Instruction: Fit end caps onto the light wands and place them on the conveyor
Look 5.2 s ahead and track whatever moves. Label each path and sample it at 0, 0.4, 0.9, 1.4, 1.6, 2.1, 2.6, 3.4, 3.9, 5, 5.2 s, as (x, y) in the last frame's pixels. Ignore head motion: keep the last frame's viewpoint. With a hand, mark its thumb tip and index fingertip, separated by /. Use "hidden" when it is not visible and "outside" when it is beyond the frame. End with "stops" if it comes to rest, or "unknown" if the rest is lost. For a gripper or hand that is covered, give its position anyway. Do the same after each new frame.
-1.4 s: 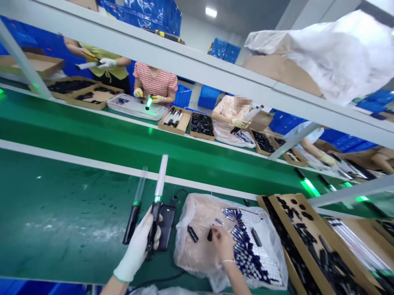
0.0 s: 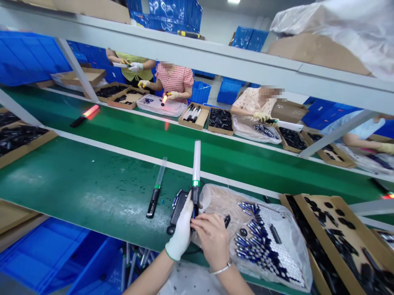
frosted light wand with black handle: (196, 184) (209, 188) (220, 190) (221, 191) (221, 190) (222, 195) (246, 198) (216, 178) (219, 183) (230, 185) (231, 186)
small blue battery: hidden hidden (243, 205) (225, 217) (217, 216) (218, 221) hidden hidden hidden hidden hidden
small blue battery: hidden hidden hidden hidden hidden hidden hidden (216, 218) (225, 213) (231, 206) (231, 208)
left hand: (194, 207)/(195, 195) (209, 211)/(200, 196) (219, 209)/(209, 196) (218, 212)/(216, 196) (215, 211)/(215, 198) (213, 215)/(214, 202) (220, 215)/(231, 203) (214, 201)/(210, 189) (215, 208)/(211, 194) (225, 207)/(222, 197) (228, 209)/(224, 199)
right hand: (196, 221)/(191, 223) (223, 224)/(222, 222) (248, 212)/(244, 207) (227, 215)/(224, 210) (218, 219)/(216, 212) (219, 225)/(222, 217) (238, 196)/(237, 193) (219, 217)/(217, 214) (226, 215)/(225, 210) (233, 210)/(228, 207) (239, 205)/(235, 203)

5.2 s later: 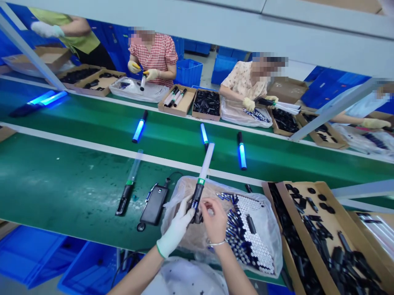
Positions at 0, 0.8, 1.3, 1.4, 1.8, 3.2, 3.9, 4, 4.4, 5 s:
frosted light wand with black handle: (201, 181) (202, 178) (197, 192) (197, 193) (211, 196) (295, 196) (296, 191) (283, 189) (250, 190) (219, 199)
small blue battery: (198, 206) (211, 202) (189, 213) (188, 214) hidden hidden hidden hidden hidden hidden
black plastic cap: hidden hidden hidden hidden hidden hidden (295, 197) (297, 197) (248, 220) (213, 214)
left hand: (194, 208)/(193, 195) (195, 202)/(194, 187) (185, 208)/(191, 199) (185, 209)/(191, 199) (202, 211)/(202, 199) (267, 212)/(254, 198) (262, 209)/(254, 196) (253, 207)/(247, 198) (224, 215)/(223, 203) (213, 220)/(210, 201)
right hand: (207, 202)/(204, 200) (213, 199)/(212, 195) (188, 218)/(187, 212) (188, 219)/(187, 212) (213, 234)/(214, 226) (320, 214)/(314, 207) (297, 201)/(292, 195) (302, 201)/(297, 195) (252, 221)/(252, 209) (212, 229)/(218, 201)

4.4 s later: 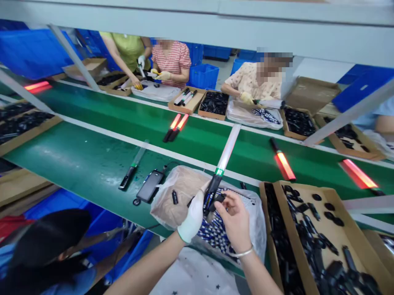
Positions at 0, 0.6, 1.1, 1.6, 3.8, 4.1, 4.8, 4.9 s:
frosted light wand with black handle: (220, 172) (184, 172) (171, 165) (181, 138) (166, 132) stops
clear light wand with black handle: (134, 166) (134, 166) (134, 166) (133, 171) hidden (190, 177) (193, 179) (193, 178)
black plastic cap: (217, 201) (189, 193) hidden hidden hidden hidden hidden hidden
left hand: (200, 196)/(206, 189) (185, 195)/(190, 182) (179, 192)/(180, 177) (124, 184)/(123, 182) unknown
right hand: (220, 201)/(224, 193) (185, 204)/(196, 184) (175, 175)/(180, 174) (183, 143)/(188, 139) (182, 215)/(173, 208) (183, 216)/(172, 212) (215, 208)/(213, 209) (215, 207)/(213, 208)

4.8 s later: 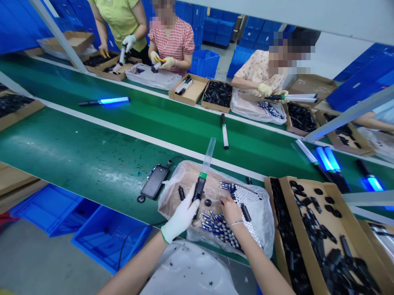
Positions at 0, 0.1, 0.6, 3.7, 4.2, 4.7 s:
clear light wand with black handle: (203, 175) (203, 174) (205, 174) (284, 178) (269, 178) (247, 178)
black plastic cap: hidden hidden hidden (298, 192) (302, 205) (238, 215)
small blue battery: hidden (220, 196) (201, 198) hidden hidden hidden
left hand: (199, 200)/(196, 185) (198, 197)/(196, 185) (197, 195)/(198, 183) (268, 197)/(254, 184) (245, 193)/(249, 198) (223, 192)/(226, 187)
right hand: (222, 203)/(219, 204) (222, 202)/(220, 203) (198, 199)/(197, 195) (303, 203)/(294, 196) (300, 207)/(298, 204) (254, 211)/(240, 208)

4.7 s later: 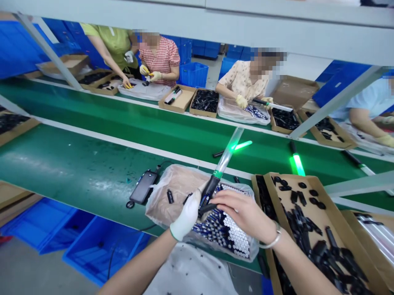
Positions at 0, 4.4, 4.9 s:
right hand: (222, 204)/(211, 202) (207, 216)/(204, 214) (208, 217)/(206, 214)

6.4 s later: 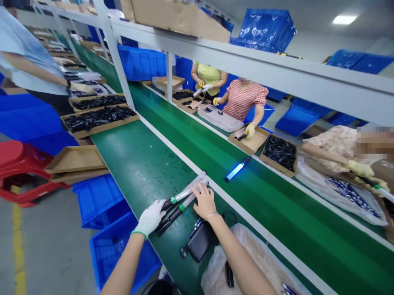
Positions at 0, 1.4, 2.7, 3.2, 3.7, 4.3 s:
frosted light wand with black handle: (175, 199) (284, 282) hidden (284, 285) (289, 290) (299, 286)
frosted light wand with black handle: (182, 208) (193, 208) stops
frosted light wand with black handle: (177, 204) (191, 193) stops
left hand: (163, 210)/(167, 202) (275, 294)/outside unknown
right hand: (198, 203)/(191, 185) outside outside outside outside outside

